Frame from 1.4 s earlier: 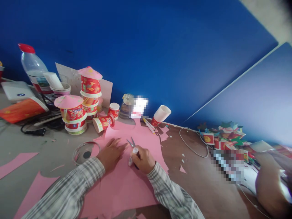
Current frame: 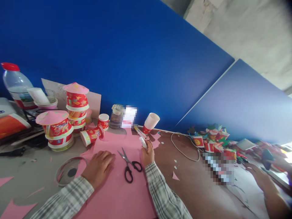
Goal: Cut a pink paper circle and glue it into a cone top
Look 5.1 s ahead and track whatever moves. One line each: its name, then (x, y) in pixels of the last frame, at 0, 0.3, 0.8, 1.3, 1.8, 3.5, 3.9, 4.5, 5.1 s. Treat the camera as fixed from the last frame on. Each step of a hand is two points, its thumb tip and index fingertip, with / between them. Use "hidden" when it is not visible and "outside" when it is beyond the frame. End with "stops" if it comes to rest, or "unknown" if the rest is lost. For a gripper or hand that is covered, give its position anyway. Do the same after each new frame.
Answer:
left hand: (114, 165)/(117, 158) (114, 166)/(115, 159) (114, 174)/(114, 164) (113, 176)/(113, 163) (113, 176)/(110, 169) (115, 161)/(113, 157) (118, 162)/(114, 158) (117, 163)/(115, 155) (118, 163)/(116, 163)
right hand: (143, 147)/(143, 140) (141, 147)/(141, 143) (139, 150)/(140, 145) (139, 149)/(141, 144) (140, 148)/(144, 141) (127, 158)/(124, 159) (125, 157)/(124, 158) (123, 158)/(122, 159) (120, 164)/(121, 164)

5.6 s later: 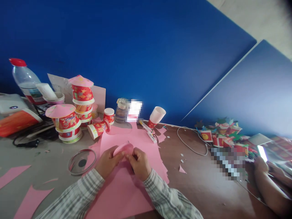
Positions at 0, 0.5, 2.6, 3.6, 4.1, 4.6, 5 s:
left hand: (124, 152)/(122, 156) (123, 151)/(123, 152) (124, 153)/(124, 156) (123, 151)/(124, 147) unknown

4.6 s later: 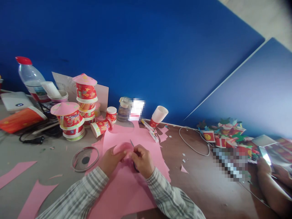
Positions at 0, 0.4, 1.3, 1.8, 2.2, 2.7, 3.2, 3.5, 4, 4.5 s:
pink paper circle cone: (124, 150) (126, 152) (127, 150) (128, 153) (126, 160) (130, 156) (129, 152) (131, 150) (132, 150) (133, 153)
left hand: (127, 151)/(126, 153) (129, 154)/(130, 153) (129, 154)/(129, 158) (126, 154)/(128, 154) (123, 155)/(128, 148) (125, 149)/(124, 142) (124, 147)/(122, 140) (127, 150)/(124, 141) (126, 150)/(126, 148) (130, 152)/(129, 151)
right hand: (130, 152)/(131, 154) (133, 151)/(132, 155) (133, 150)/(134, 155) (133, 151)/(133, 150) (134, 151)/(131, 146) (139, 147)/(135, 142) (137, 148)/(137, 140) (141, 143)/(140, 137) (141, 142)/(140, 137) (134, 150)/(134, 151)

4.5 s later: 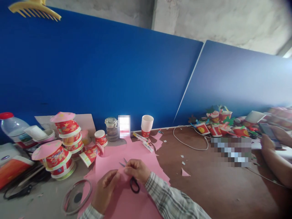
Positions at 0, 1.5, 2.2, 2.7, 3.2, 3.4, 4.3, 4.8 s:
black-handled scissors: (133, 179) (133, 179) (133, 179) (133, 179) (131, 173) (131, 173) (129, 174) (129, 175)
pink paper circle cone: (124, 175) (123, 174) (124, 172) (114, 173) (121, 185) (121, 181) (119, 185) (119, 182)
left hand: (120, 175)/(121, 173) (116, 173)/(116, 174) (117, 175)/(118, 171) (107, 169)/(109, 164) (115, 174)/(116, 164) (116, 174)/(117, 165) (114, 174)/(112, 161) (114, 173)/(109, 158)

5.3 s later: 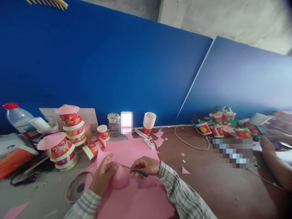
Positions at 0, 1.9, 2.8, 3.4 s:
black-handled scissors: (131, 169) hidden (129, 169) (131, 160)

